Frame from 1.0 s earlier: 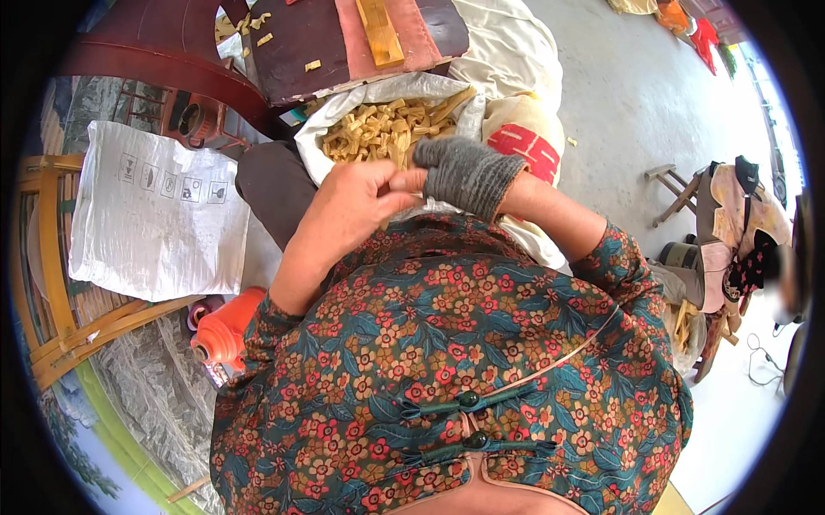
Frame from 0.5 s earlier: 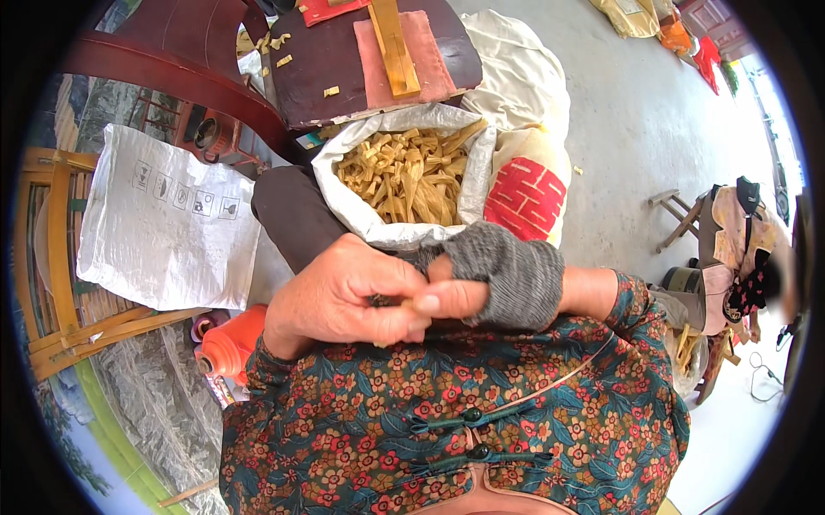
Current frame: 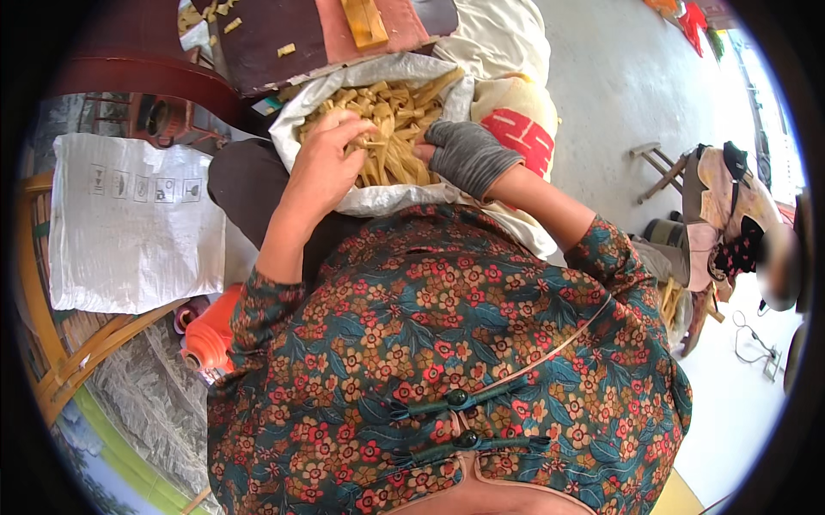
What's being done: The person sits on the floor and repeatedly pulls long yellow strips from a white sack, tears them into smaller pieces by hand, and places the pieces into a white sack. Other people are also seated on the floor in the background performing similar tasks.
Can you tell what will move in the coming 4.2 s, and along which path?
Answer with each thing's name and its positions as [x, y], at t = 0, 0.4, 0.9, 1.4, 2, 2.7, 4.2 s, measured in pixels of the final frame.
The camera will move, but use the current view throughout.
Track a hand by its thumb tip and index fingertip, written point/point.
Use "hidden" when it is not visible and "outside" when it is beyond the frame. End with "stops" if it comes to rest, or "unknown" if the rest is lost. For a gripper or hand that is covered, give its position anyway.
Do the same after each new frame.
long wide yellow strip: hidden hidden [406, 140] [449, 145] [330, 75] [405, 37] [372, 78]
left hand: [365, 147]/[371, 131] [405, 213]/[393, 210] [406, 211]/[395, 201] [401, 139]/[402, 128] [310, 73]/[325, 109] [395, 92]/[389, 66] [364, 99]/[372, 78]
right hand: [422, 145]/[425, 150] [425, 142]/[431, 134] [413, 117]/[415, 127] [493, 166]/[495, 192] [425, 171]/[426, 156] [423, 59]/[412, 70] [381, 73]/[379, 83]

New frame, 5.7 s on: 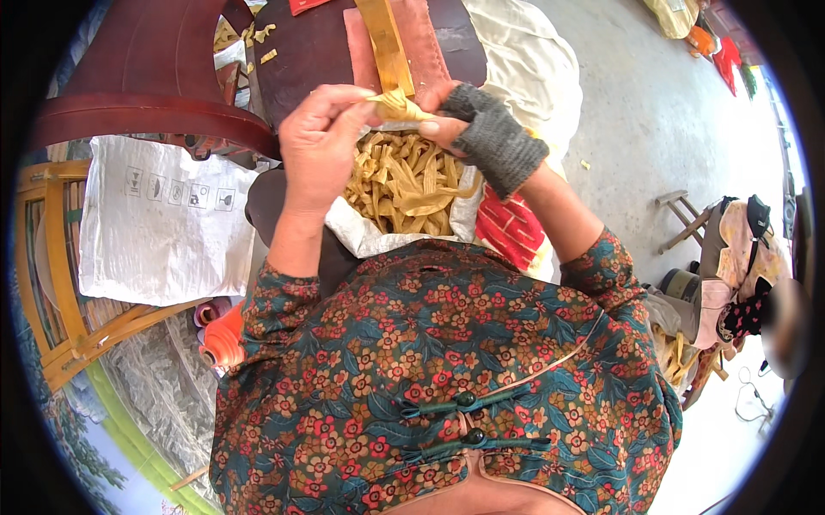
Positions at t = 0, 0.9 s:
long wide yellow strip: [396, 106] [379, 127]
right hand: [423, 123]/[427, 121] [385, 143]/[399, 138]

